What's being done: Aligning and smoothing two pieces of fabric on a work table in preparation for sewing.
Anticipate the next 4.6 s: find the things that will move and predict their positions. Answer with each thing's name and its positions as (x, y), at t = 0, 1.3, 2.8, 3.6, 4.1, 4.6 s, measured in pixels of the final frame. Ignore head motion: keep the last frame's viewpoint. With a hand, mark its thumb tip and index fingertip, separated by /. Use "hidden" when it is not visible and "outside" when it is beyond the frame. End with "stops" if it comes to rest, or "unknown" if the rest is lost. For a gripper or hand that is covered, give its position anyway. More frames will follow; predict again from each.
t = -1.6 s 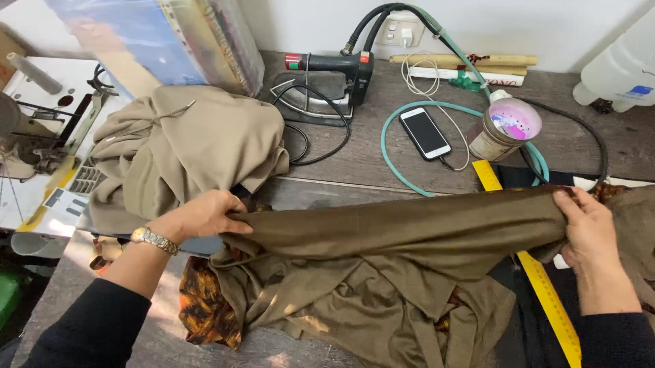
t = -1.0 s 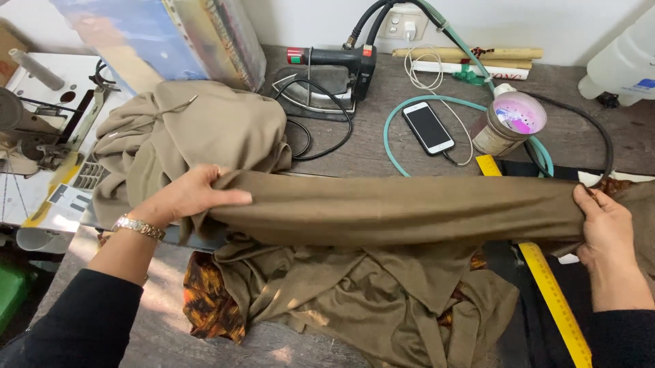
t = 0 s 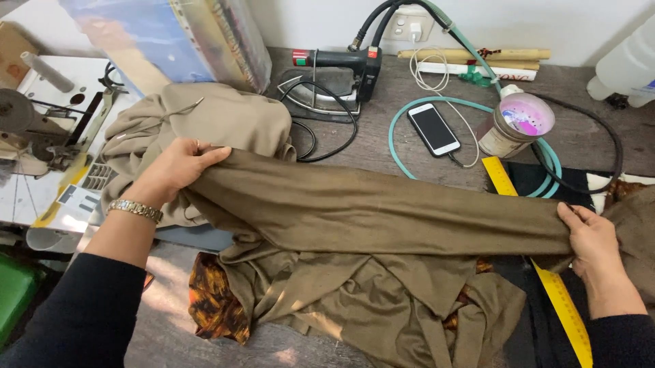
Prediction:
olive-brown fabric with orange printed side: (358, 245) (364, 246) (332, 249) (337, 249) stops
left hand: (230, 149)/(225, 169) (294, 257)/(300, 255) (365, 236)/(354, 217) (320, 209)/(328, 206) (331, 218)/(335, 212) (332, 214)/(342, 217)
right hand: (560, 204)/(559, 209) (453, 178)/(455, 180) (448, 215)/(441, 196) (459, 213)/(450, 195) (477, 204)/(471, 191) (483, 198)/(481, 188)

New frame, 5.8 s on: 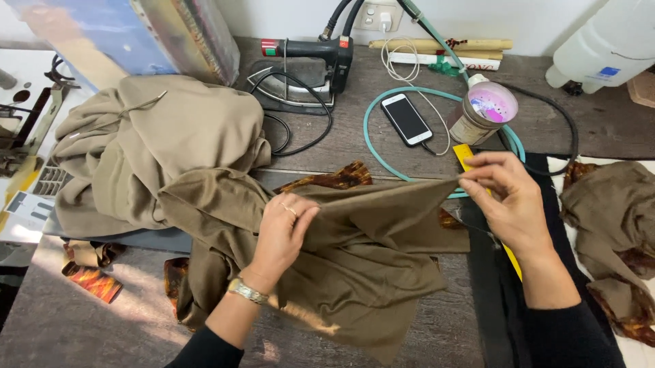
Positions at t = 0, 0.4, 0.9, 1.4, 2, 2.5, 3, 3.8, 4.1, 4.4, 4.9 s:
olive-brown fabric with orange printed side: (317, 250) (331, 250) (338, 240) (270, 180) (323, 208) (321, 211) (331, 219) (320, 178) stops
left hand: (316, 209)/(318, 212) (321, 223)/(318, 225) (223, 183)/(229, 182) outside (396, 190)/(396, 187) (398, 183)/(400, 178) (292, 248)/(264, 201) (381, 219)/(382, 204) (412, 243)/(405, 226) (395, 235)/(397, 241) (393, 232)/(386, 244)
right hand: (463, 182)/(462, 180) (486, 139)/(488, 141) (528, 131)/(536, 135) (442, 272)/(441, 266) (431, 243)/(428, 236) (395, 202)/(394, 200) (450, 195)/(450, 191) (433, 210)/(436, 208) (412, 217)/(409, 207) (412, 228)/(401, 214) (402, 234)/(392, 215)

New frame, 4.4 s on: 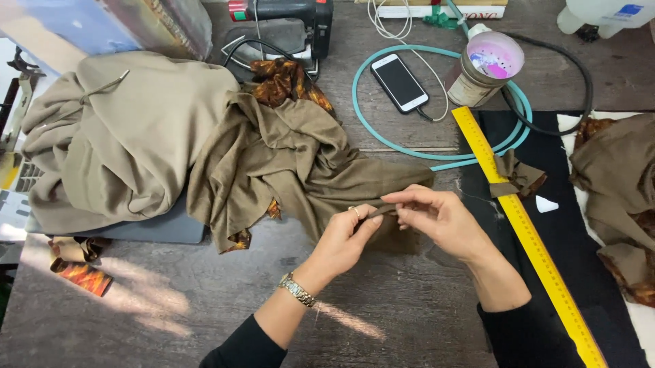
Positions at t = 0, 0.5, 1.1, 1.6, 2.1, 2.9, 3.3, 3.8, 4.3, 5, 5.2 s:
left hand: (379, 221)/(383, 227) (376, 219)/(370, 232) (377, 224)/(363, 203) (367, 215)/(368, 211) (368, 213)/(368, 209) (360, 223)/(357, 193) (344, 219)/(344, 207) (334, 213)/(337, 211) (309, 193)/(314, 200) (325, 193)/(316, 190) (319, 190)/(310, 189)
right hand: (398, 213)/(385, 198) (385, 221)/(375, 199) (384, 217)/(380, 208) (373, 223)/(370, 204) (373, 218)/(366, 210) (424, 198)/(416, 189) (433, 192)/(424, 185) (436, 195)/(433, 190) (440, 190)/(435, 180) (447, 189)/(445, 182) (451, 188)/(449, 181)

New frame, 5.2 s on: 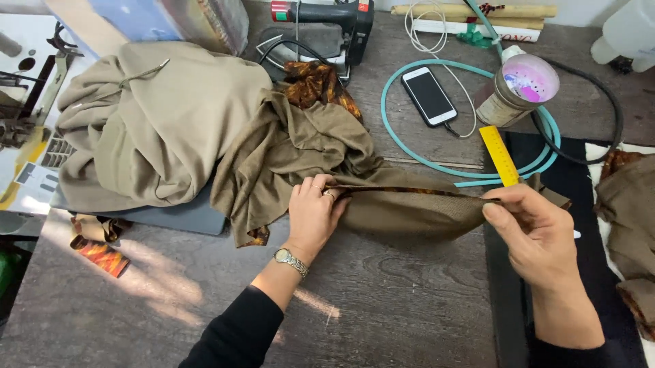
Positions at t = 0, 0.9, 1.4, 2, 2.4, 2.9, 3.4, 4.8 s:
olive-brown fabric with orange printed side: (319, 164) (332, 180) (334, 187) (329, 188) (331, 185) (332, 186) (333, 187) (344, 190)
left hand: (347, 196)/(337, 194) (324, 202)/(318, 216) (315, 225)/(322, 216) (279, 197)/(289, 190) (326, 220)/(324, 218) (326, 202)/(322, 204) (326, 213)/(324, 211) (313, 215)/(308, 205)
right hand: (488, 209)/(486, 201) (505, 177)/(507, 177) (492, 192)/(494, 192) (480, 197)/(481, 197) (480, 199)/(480, 199) (482, 199)/(483, 201) (483, 200)/(485, 201) (493, 188)/(494, 189)

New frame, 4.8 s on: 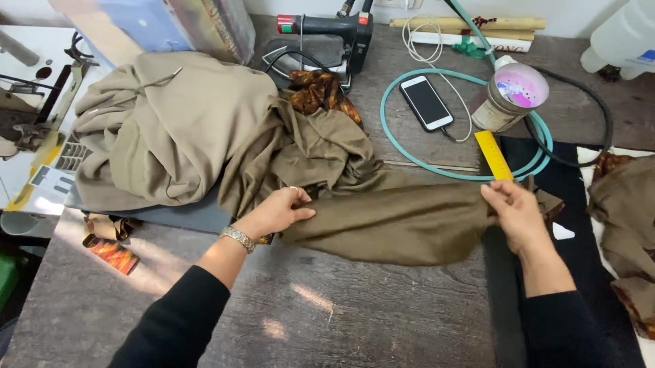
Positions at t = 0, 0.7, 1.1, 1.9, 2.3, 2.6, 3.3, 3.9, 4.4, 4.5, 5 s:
olive-brown fabric with orange printed side: (343, 189) (360, 151) (343, 117) (319, 197) (339, 98) (327, 110) (355, 209) (355, 208) (358, 209) (359, 209) (347, 209)
left hand: (313, 211)/(309, 203) (262, 80)/(251, 80) unknown
right hand: (484, 187)/(485, 187) (553, 129)/(545, 140) (608, 88)/(594, 84) (392, 207)/(389, 207) (502, 100)/(502, 105) (588, 115)/(586, 121) (444, 317)/(446, 325) (452, 192)/(455, 185) (433, 182)/(446, 187) (431, 191)/(444, 193) (435, 191)/(445, 194)

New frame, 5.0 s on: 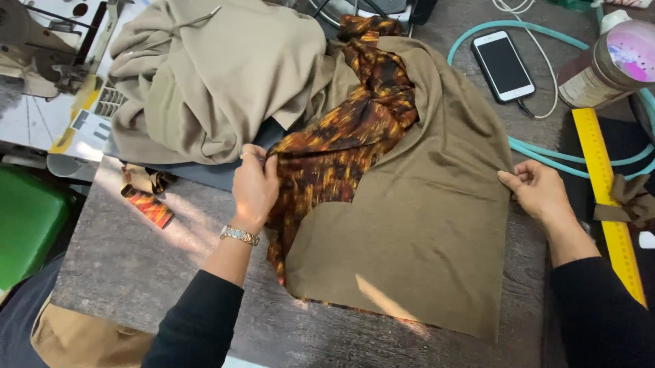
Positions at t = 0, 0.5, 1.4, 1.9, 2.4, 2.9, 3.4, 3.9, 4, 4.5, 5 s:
left hand: (272, 157)/(265, 160) (280, 195)/(256, 186) (300, 237)/(295, 233) (304, 252)/(293, 244) (301, 255)/(286, 250) (302, 267)/(289, 261) (292, 269)/(282, 265) (328, 242)/(321, 231) (352, 241)/(347, 230) (352, 228)/(333, 214) (349, 222)/(335, 221)
right hand: (499, 173)/(511, 178) (501, 185)/(509, 191) (485, 254)/(477, 253) (494, 269)/(485, 268) (503, 299)/(508, 306) (497, 309)/(500, 311) (498, 312)/(501, 313) (526, 301)/(523, 302) (531, 296)/(527, 299) (535, 240)/(530, 240) (513, 208)/(514, 206)

